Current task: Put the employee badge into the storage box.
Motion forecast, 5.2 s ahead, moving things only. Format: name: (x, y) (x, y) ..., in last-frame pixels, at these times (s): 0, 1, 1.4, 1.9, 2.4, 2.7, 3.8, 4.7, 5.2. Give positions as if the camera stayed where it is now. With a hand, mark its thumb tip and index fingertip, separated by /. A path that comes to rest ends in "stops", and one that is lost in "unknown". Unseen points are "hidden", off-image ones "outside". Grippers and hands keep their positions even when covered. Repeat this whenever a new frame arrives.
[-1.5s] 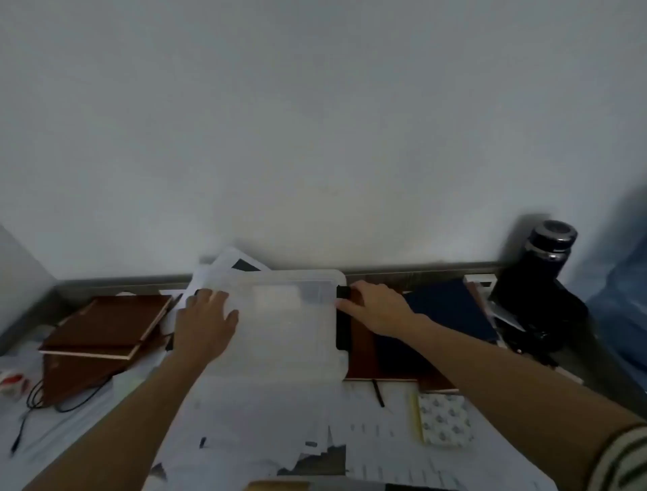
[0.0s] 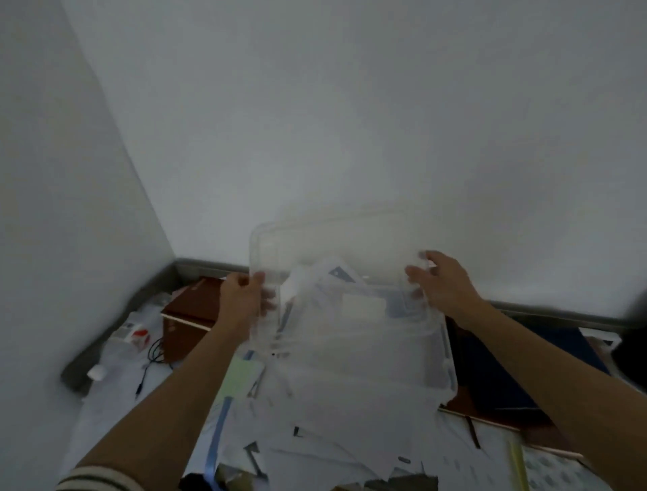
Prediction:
clear plastic box lid: (342, 278) (200, 328) (207, 314) stops
badge with light blue lanyard: hidden (256, 329) (255, 326) (250, 315) (244, 248) (257, 231) (413, 333) (394, 368) (383, 374)
left hand: (259, 274)/(262, 285) (173, 361)/(169, 342) (187, 357)/(175, 346) (188, 358)/(176, 348) (195, 322)/(197, 328) (236, 306)/(254, 318) (316, 324)/(320, 320) (342, 284)/(347, 282) (317, 368)/(316, 371)
right hand: (407, 265)/(414, 257) (225, 279)/(230, 286) (250, 341)/(251, 341) (245, 324)/(255, 320) (237, 212)/(236, 222) (241, 190)/(244, 205) (387, 318)/(375, 323) (411, 378)/(399, 361) (415, 388)/(408, 378)

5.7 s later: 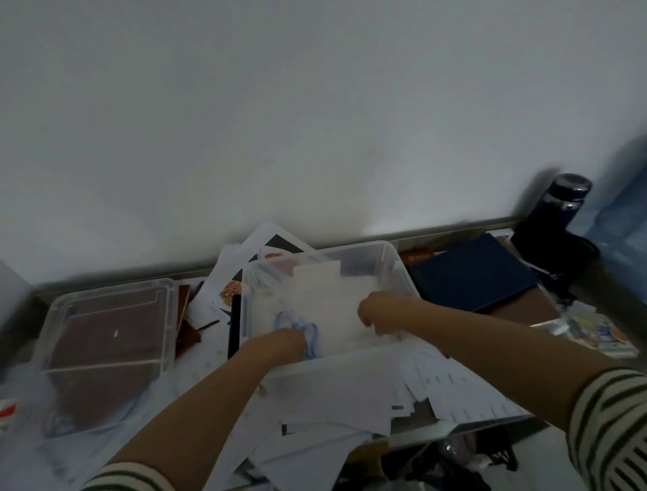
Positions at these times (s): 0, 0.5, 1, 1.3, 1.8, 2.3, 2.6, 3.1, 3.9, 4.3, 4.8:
badge with pink lanyard: hidden hidden hidden (535, 278) (520, 259) (512, 253) (511, 252) (542, 208) (503, 270) (492, 277) (506, 268)
dark blue notebook: (473, 275) (473, 275) (473, 275) (473, 275) (454, 261) (450, 271) (444, 277) stops
left hand: (306, 354)/(304, 337) (406, 270)/(407, 270) (493, 335)/(476, 284) (485, 338)/(457, 295) (477, 290)/(458, 272) (471, 312)/(451, 280) (472, 319)/(452, 281) (471, 319)/(450, 281) (461, 280)/(445, 266) (465, 285)/(464, 289) (472, 259)/(474, 260)
right hand: (380, 327)/(371, 319) (504, 253)/(502, 248) (548, 292)/(555, 292) (532, 286)/(530, 288) (525, 263)/(512, 255) (519, 263)/(513, 244) (510, 258)/(505, 256) (541, 179)/(531, 185) (528, 269)/(522, 255) (530, 266)/(532, 270) (519, 271)/(515, 267)

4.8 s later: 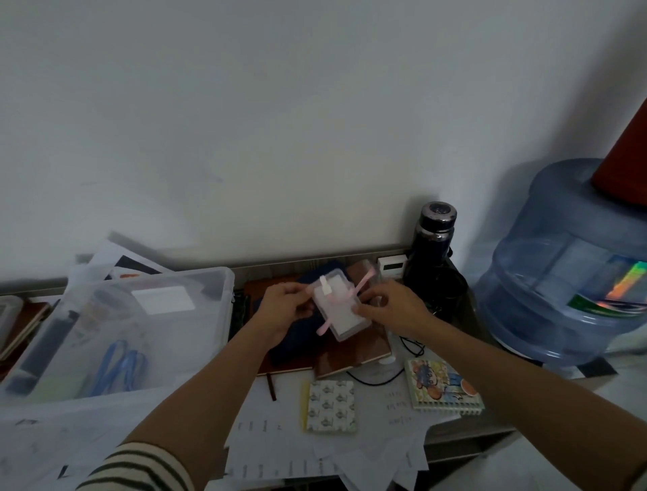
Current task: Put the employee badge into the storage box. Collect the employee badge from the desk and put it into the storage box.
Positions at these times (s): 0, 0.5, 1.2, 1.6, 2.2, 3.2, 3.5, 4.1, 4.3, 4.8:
badge with pink lanyard: (341, 304) (386, 225) (418, 166) (341, 217) (171, 334) (133, 375) hidden hidden hidden hidden
left hand: (311, 291)/(317, 292) (295, 264)/(299, 264) (254, 213)/(240, 235) (89, 187)/(92, 204) (99, 346)/(85, 357) (159, 292)/(162, 295) (335, 376)/(333, 372) unknown
right hand: (353, 308)/(360, 302) (370, 199)/(378, 210) (436, 153)/(436, 163) (360, 215)/(359, 199) (177, 312)/(176, 309) (205, 302)/(209, 302) (420, 461)/(422, 437) unknown

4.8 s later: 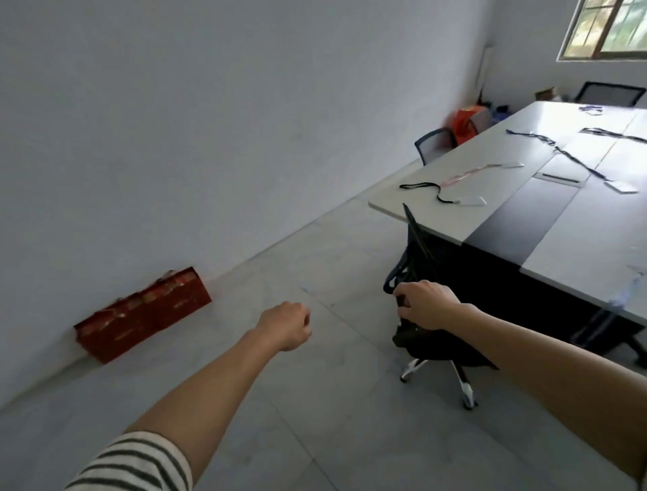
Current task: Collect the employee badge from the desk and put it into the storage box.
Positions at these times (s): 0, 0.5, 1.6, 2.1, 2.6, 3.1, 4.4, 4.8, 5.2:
badge with black lanyard: (472, 201) (472, 201) (472, 201) (471, 200) (422, 162) (392, 133) (444, 117) (453, 126) (449, 131)
left hand: (310, 325)/(307, 324) (343, 223)/(341, 226) (388, 166)/(387, 170) (394, 175)/(392, 178) (389, 162)/(386, 165) (382, 129)/(384, 135) (453, 106)/(454, 110) (464, 117)/(463, 121) (460, 124)/(459, 127)
right hand: (395, 307)/(392, 290) (407, 214)/(406, 207) (449, 188)/(452, 190) (461, 194)/(483, 195) (427, 155)/(429, 156) (398, 127)/(399, 130) (475, 152)/(477, 156) (499, 153)/(502, 156) (504, 155)/(515, 157)

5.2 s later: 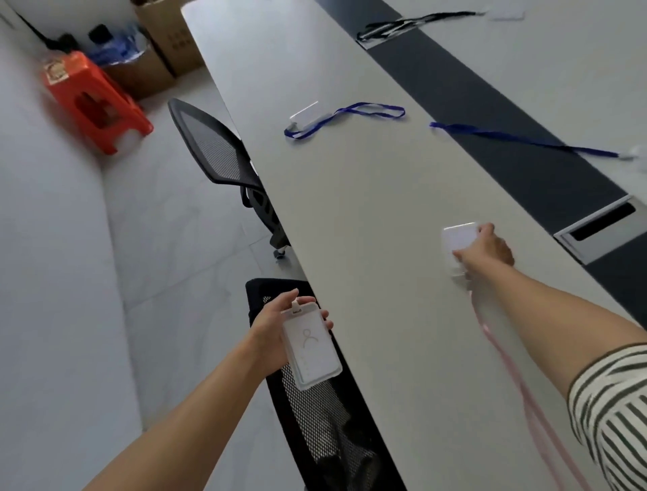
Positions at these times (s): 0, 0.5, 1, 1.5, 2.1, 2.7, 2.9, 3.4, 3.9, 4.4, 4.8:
badge with black lanyard: (310, 345) (249, 364) (46, 372) (13, 258) (83, 129) (147, 68) (169, 72) (183, 67) (122, 69) outside (1, 30)
badge with pink lanyard: (461, 246) (347, 216) (51, 251) (50, 242) (104, 136) (165, 84) (183, 89) (195, 86) (138, 84) (20, 54) (20, 42)
badge with dark blue lanyard: (307, 114) (307, 114) (307, 114) (307, 114) (307, 114) (307, 114) (308, 113) (281, 86) (143, 31) (39, 62) (36, 49)
left hand: (304, 294)/(317, 306) (244, 307)/(264, 306) (33, 309)/(73, 304) outside/(6, 212) (71, 95)/(86, 102) (157, 43)/(161, 50) (178, 50)/(186, 60) (189, 50)/(197, 59) (120, 50)/(134, 55) outside outside
right hand: (457, 251)/(481, 239) (346, 197)/(342, 198) (38, 242)/(47, 217) (51, 240)/(76, 233) (113, 122)/(125, 138) (280, 102)/(283, 102) (294, 105)/(313, 95) (274, 66)/(278, 72) (130, 1)/(137, 1) (26, 43)/(43, 51) (24, 33)/(34, 47)

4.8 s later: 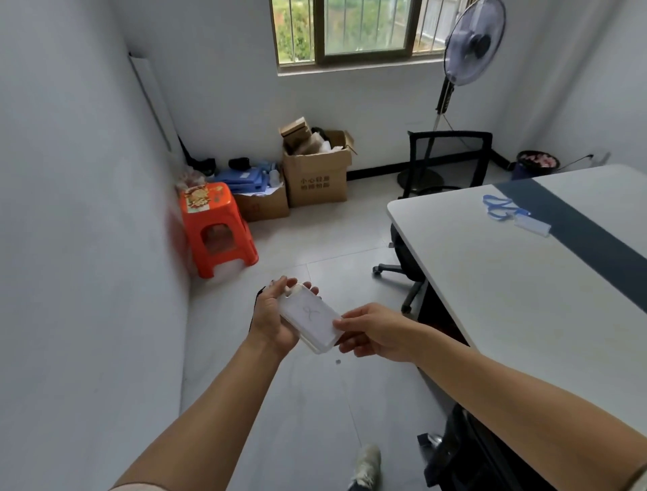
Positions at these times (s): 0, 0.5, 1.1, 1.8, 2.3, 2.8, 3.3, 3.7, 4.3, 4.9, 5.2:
badge with black lanyard: (308, 322) (335, 215) (385, 164) (440, 163) (440, 168) (386, 135) (357, 96) (370, 79) (415, 72) (488, 73) (524, 74)
badge with pink lanyard: (309, 320) (336, 214) (386, 163) (440, 163) (441, 168) (387, 135) (358, 96) (371, 79) (416, 71) (489, 73) (526, 73)
badge with dark blue lanyard: (311, 317) (335, 220) (386, 173) (436, 175) (436, 180) (387, 147) (360, 104) (371, 88) (418, 79) (491, 82) (526, 83)
badge with light blue lanyard: (533, 225) (533, 225) (533, 225) (530, 223) (510, 211) (427, 124) (364, 99) (372, 85) (419, 77) (492, 80) (528, 81)
left hand: (292, 278)/(297, 284) (327, 179)/(334, 189) (386, 135)/(393, 149) (451, 148)/(450, 156) (452, 154)/(450, 162) (395, 118)/(397, 127) (360, 75)/(366, 87) (374, 65)/(374, 68) (421, 57)/(422, 65) (498, 63)/(495, 64) (539, 64)/(534, 65)
right hand: (334, 324)/(330, 335) (358, 208)/(356, 221) (445, 192)/(446, 197) (525, 212)/(541, 220) (523, 199)/(526, 205) (436, 114)/(435, 113) (371, 94)/(373, 98) (379, 86)/(375, 89) (423, 76)/(421, 76) (496, 77)/(492, 77) (533, 76)/(528, 77)

